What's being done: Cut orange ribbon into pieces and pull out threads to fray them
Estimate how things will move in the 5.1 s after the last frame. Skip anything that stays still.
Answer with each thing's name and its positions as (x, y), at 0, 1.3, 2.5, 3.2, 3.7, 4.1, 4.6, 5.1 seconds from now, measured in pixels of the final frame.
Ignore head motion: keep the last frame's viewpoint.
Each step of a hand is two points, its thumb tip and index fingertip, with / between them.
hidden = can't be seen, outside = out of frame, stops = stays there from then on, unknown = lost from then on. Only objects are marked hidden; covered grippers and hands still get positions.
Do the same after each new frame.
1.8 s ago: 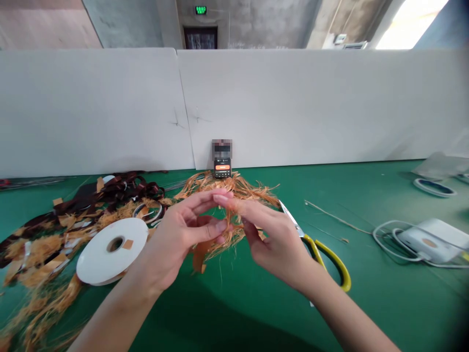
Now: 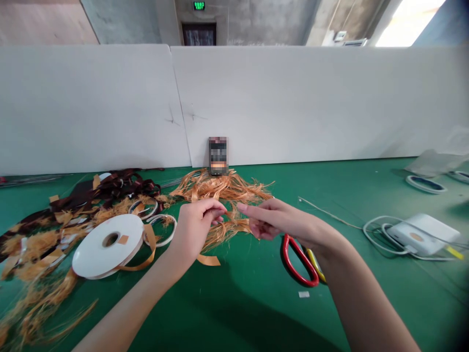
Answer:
orange ribbon piece: (207, 256) (217, 236) (221, 226) stops
left hand: (221, 208)/(227, 215) (215, 221)/(229, 241) (210, 215)/(234, 214) (207, 215)/(231, 215) (210, 213)/(232, 216) (207, 215)/(232, 216) (208, 215)/(232, 215) (206, 212)/(228, 219)
right hand: (238, 210)/(261, 242) (254, 224)/(242, 238) (250, 198)/(231, 179) (246, 204)/(229, 192) (260, 189)/(244, 187) (243, 193)/(252, 215) (241, 200)/(239, 200) (254, 178)/(270, 208)

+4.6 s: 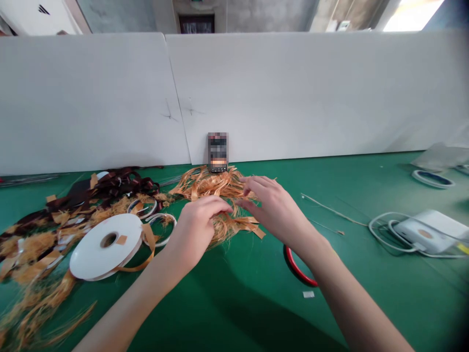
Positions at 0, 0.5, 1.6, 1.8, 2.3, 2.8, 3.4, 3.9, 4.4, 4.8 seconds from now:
orange ribbon piece: (224, 227) (220, 227) (229, 230) (229, 229) (222, 227) (223, 225) (218, 230) (222, 229) (238, 244) (226, 231)
left hand: (208, 215)/(234, 215) (206, 212)/(229, 218) (206, 223)/(233, 225) (209, 221)/(233, 223) (204, 219)/(230, 220) (200, 218)/(226, 218) (204, 225)/(224, 230) (208, 226)/(230, 230) (219, 236)/(237, 244) (209, 225)/(230, 230)
right hand: (242, 199)/(240, 198) (256, 175)/(274, 207) (244, 191)/(245, 201) (276, 161)/(240, 171) (249, 186)/(244, 189) (249, 190)/(254, 231) (246, 190)/(252, 250) (265, 168)/(249, 235) (263, 169)/(230, 192) (241, 191)/(241, 211)

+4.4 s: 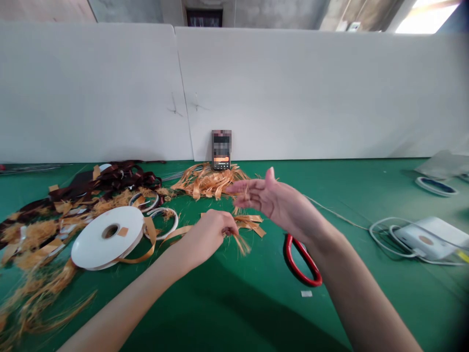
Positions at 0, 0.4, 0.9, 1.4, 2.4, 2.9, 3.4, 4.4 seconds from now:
orange ribbon piece: (239, 241) (228, 227) (225, 226) (225, 221) (224, 212) (229, 213) (216, 196) (215, 196)
left hand: (221, 232)/(238, 241) (211, 221)/(232, 226) (209, 218)/(228, 224) unknown
right hand: (269, 166)/(234, 188) (246, 188)/(244, 209) (264, 180)/(273, 260) (262, 172)/(231, 216) (249, 193)/(252, 220) (288, 158)/(236, 201) unknown

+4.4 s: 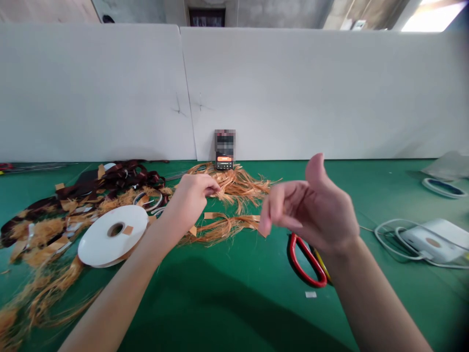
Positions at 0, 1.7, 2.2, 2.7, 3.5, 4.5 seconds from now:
orange ribbon piece: (220, 196) (209, 190) (217, 197) (228, 202) (224, 231) (222, 225)
left hand: (210, 190)/(222, 196) (191, 189)/(210, 189) (197, 195)/(217, 198) (223, 194)/(236, 201) (238, 197)/(241, 206) (242, 201)/(240, 199)
right hand: (308, 156)/(257, 215) (262, 197)/(262, 273) (303, 155)/(247, 194) unknown

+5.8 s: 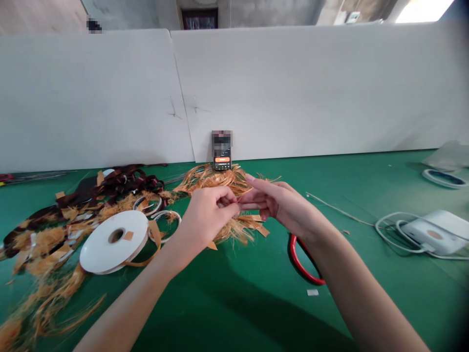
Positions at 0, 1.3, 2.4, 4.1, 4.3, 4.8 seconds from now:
orange ribbon piece: (224, 230) (229, 198) (228, 195) (220, 228) (233, 234) (260, 228)
left hand: (237, 207)/(236, 213) (234, 196)/(233, 201) (228, 188)/(232, 193) (222, 186)/(226, 195) (229, 191)/(231, 200) (191, 183)/(190, 180)
right hand: (246, 177)/(242, 201) (238, 193)/(230, 174) (230, 205)/(216, 191) (218, 225)/(216, 212) (220, 221)/(224, 221) (249, 201)/(247, 207)

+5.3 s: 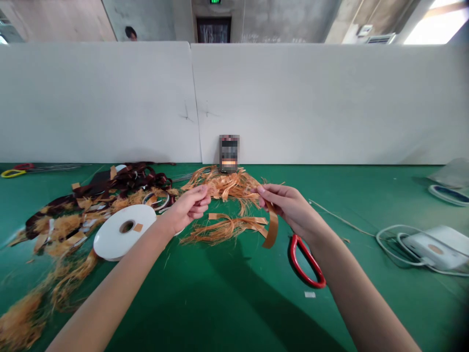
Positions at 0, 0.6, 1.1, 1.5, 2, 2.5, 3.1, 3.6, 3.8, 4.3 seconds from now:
orange ribbon piece: (272, 217) (280, 202) (268, 192) (261, 217) (258, 242) (254, 249) (255, 249) (255, 246) (255, 249) (263, 243)
left hand: (211, 189)/(208, 194) (204, 173)/(202, 189) (235, 205)/(237, 213) (207, 186)/(200, 196) (222, 221)/(228, 221) (200, 217)/(189, 220) (214, 234)/(223, 231) (202, 213)/(190, 220) (203, 216)/(190, 218) (220, 230)/(228, 224)
right hand: (259, 187)/(257, 199) (267, 177)/(265, 182) (261, 176)/(261, 185) (255, 187)/(253, 190) (253, 205)/(253, 208) (251, 210)/(250, 212) (253, 211)/(250, 212) (250, 211)/(249, 213) (251, 211)/(249, 214) (261, 207)/(262, 210)

